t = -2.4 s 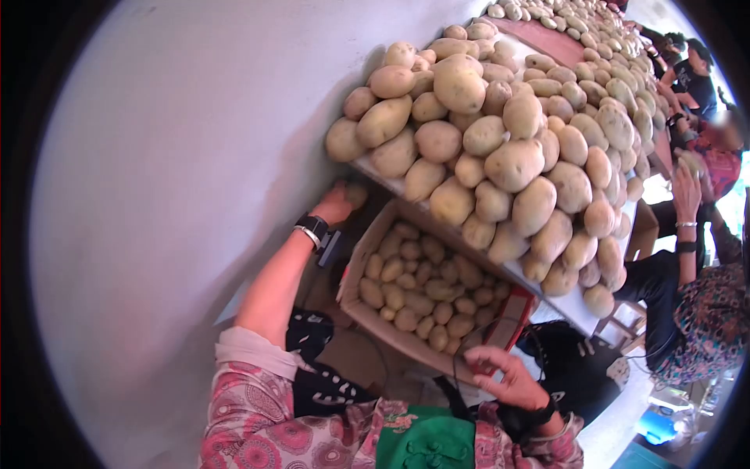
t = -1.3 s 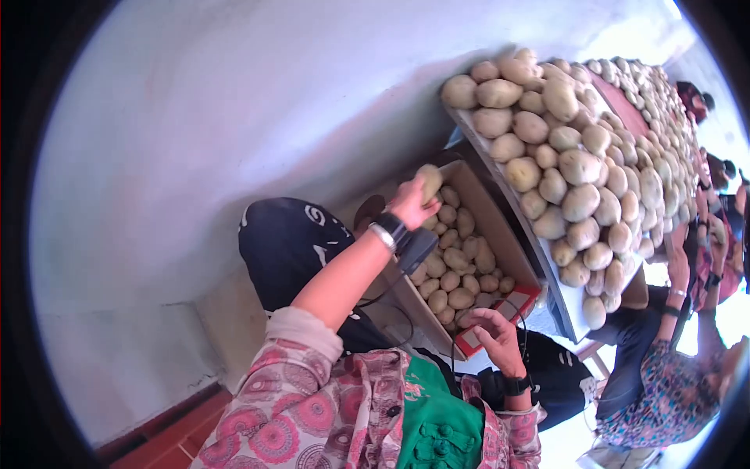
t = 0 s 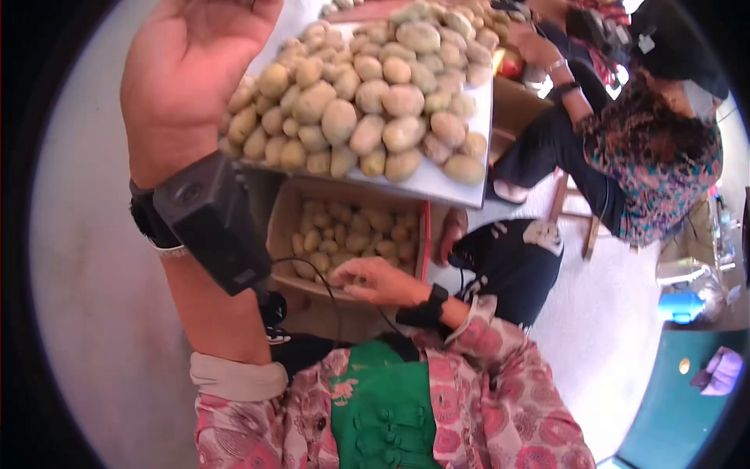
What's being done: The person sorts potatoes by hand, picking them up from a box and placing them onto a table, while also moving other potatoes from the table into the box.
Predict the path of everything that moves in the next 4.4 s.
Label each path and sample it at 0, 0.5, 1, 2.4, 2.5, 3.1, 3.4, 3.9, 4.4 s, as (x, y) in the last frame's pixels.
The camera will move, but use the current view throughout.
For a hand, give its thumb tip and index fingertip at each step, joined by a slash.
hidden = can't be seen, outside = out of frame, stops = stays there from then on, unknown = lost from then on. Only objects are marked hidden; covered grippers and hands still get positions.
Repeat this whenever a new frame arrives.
round pinkish potato: (403, 101) (403, 101) (403, 101) (394, 190) (378, 203) hidden hidden hidden hidden
left hand: outside (206, 147)/(207, 136) (276, 128)/(275, 118) (251, 157)/(251, 154) (250, 160)/(250, 157) (262, 162)/(257, 167) (315, 271)/(311, 272) (313, 370)/(297, 351) (301, 384)/(280, 373)
right hand: (353, 292)/(340, 277) (366, 243)/(374, 242) (399, 108)/(400, 103) (369, 199)/(368, 193) (356, 210)/(355, 203) (476, 77)/(466, 78) (552, 87)/(545, 98) (461, 119)/(466, 106) (457, 124)/(461, 114)

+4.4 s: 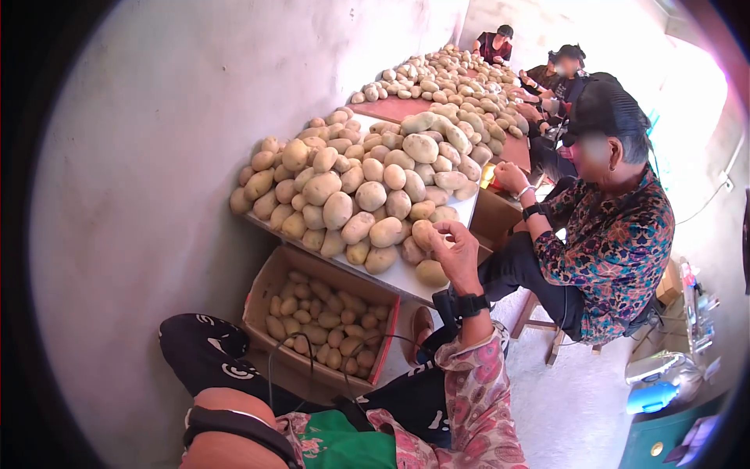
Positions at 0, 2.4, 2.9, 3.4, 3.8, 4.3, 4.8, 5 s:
tan oval potato: (424, 234) hidden hidden (333, 302) (342, 303) (374, 316) hidden hidden

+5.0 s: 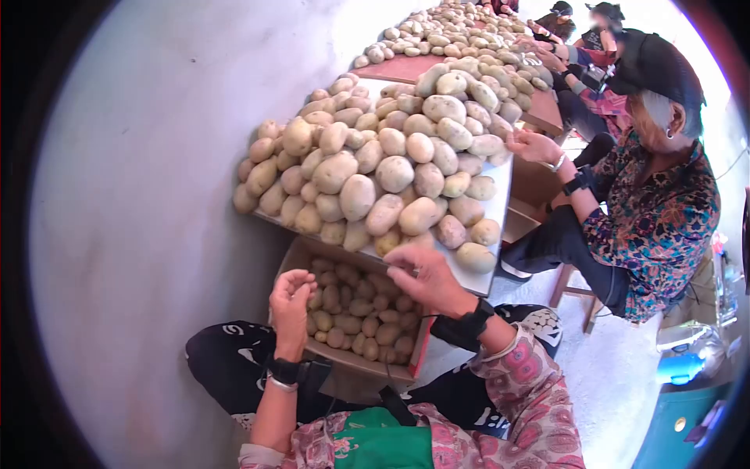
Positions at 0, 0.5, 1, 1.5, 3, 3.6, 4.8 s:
yellowish oval potato: (476, 257) (476, 257) (476, 257) (476, 257) (476, 257) (476, 257) (455, 273)
left hand: (306, 284)/(305, 272) (316, 308)/(318, 306) (193, 286)/(196, 279) (199, 277)/(207, 271) (216, 275)/(221, 267) stops
right hand: (395, 272)/(392, 262) (492, 258)/(499, 246) (447, 238)/(451, 213) (402, 239)/(407, 203) (345, 305)/(339, 297) (465, 193)/(460, 187) (450, 289)/(455, 261)

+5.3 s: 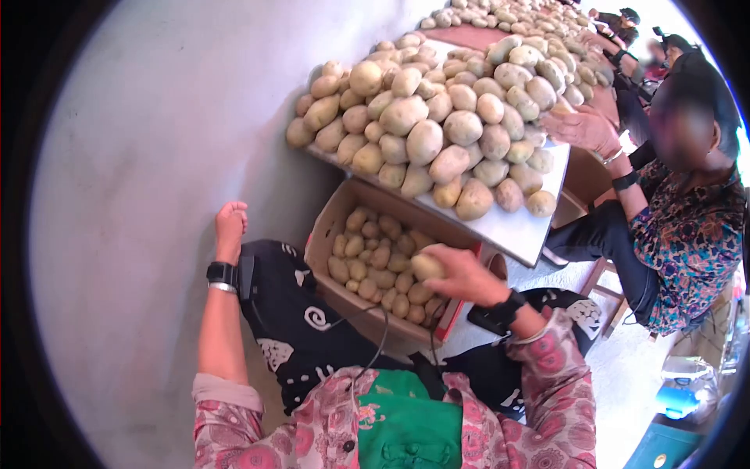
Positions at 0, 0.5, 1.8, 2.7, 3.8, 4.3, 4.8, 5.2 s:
long pinkish potato: (449, 164) (449, 164) (449, 164) (449, 164) (444, 175) (541, 176) (557, 182) (552, 185)
left hand: (239, 214)/(245, 206) (249, 208)/(255, 201) (419, 86)/(420, 68) (377, 223)/(383, 219) (310, 143)/(315, 141) (298, 147)/(303, 144) (297, 146)/(302, 143) (321, 124)/(326, 124)
right hand: (427, 283)/(425, 254) (425, 245)/(420, 230) (501, 190)/(501, 190) (495, 192)/(494, 186) (426, 185)/(453, 147) (558, 157)/(525, 136) (577, 163)/(547, 146) (573, 165)/(542, 151)

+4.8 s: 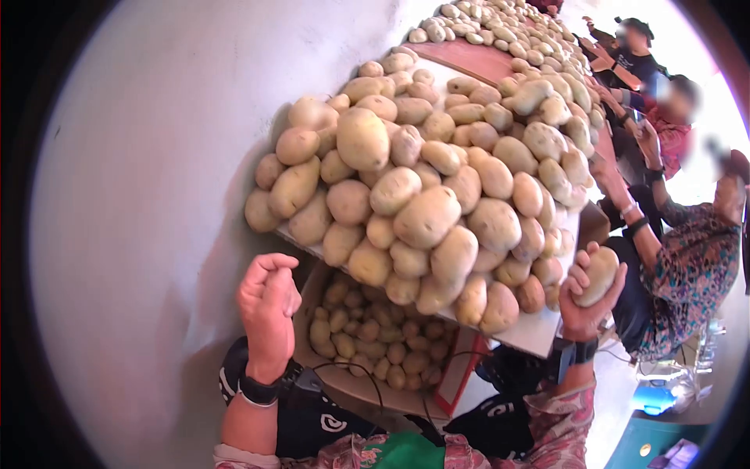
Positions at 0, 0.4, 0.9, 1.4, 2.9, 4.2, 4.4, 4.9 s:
long pinkish potato: (596, 276) (589, 279) (629, 326) (612, 301) hidden hidden hidden hidden
large pale oval potato: (454, 254) (454, 254) (454, 254) (454, 254) (454, 254) (472, 254) (496, 288) (428, 390)
left hand: (281, 266)/(289, 261) (312, 222)/(318, 221) (396, 271)/(400, 270) (384, 252)/(388, 247) (297, 240)/(300, 234) (295, 245)/(300, 236) (295, 246)/(300, 240) (315, 245)/(320, 239)
right hand: (625, 263)/(595, 243) (617, 262)/(588, 246) (659, 319)/(632, 296) (638, 287)/(608, 274) (435, 370)/(427, 355) (445, 277)/(477, 218) (501, 304)/(494, 243) (436, 408)/(422, 377)

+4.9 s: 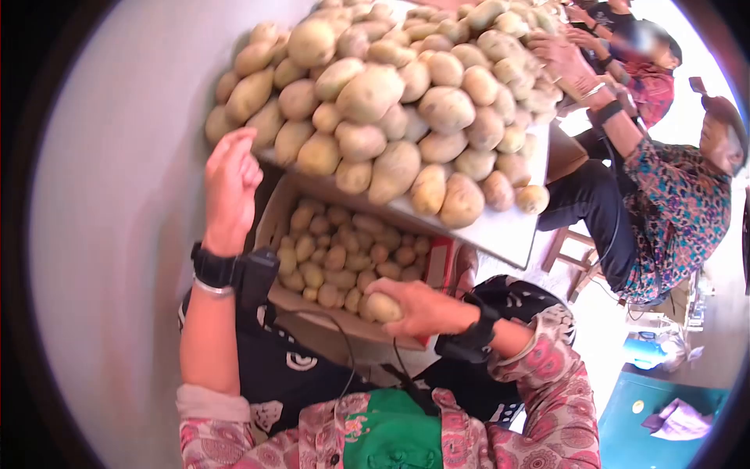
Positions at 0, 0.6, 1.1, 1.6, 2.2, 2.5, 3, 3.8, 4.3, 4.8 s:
large tan potato: (370, 93) (370, 93) (370, 93) (369, 90) (271, 91) (218, 140) (201, 150) (224, 178) (312, 295) hidden
pale greenish-tan potato: (360, 140) (360, 140) (360, 140) (360, 140) (360, 140) (360, 140) (381, 102) (503, 149) (479, 175) (447, 208)
left hand: (251, 134)/(256, 129) (311, 139)/(307, 111) (385, 127)/(411, 88) (384, 117)/(385, 68) (255, 89)/(257, 74) (186, 118)/(224, 110) (168, 125)/(209, 120) (191, 150)/(211, 154) (302, 267)/(310, 265) (192, 157)/(201, 152)
right hand: (390, 326)/(375, 289) (400, 279)/(393, 267) (389, 292)/(387, 281) (398, 291)/(395, 279) (359, 156)/(360, 98) (350, 152)/(340, 108) (352, 148)/(351, 99) (519, 120)/(496, 108) unknown

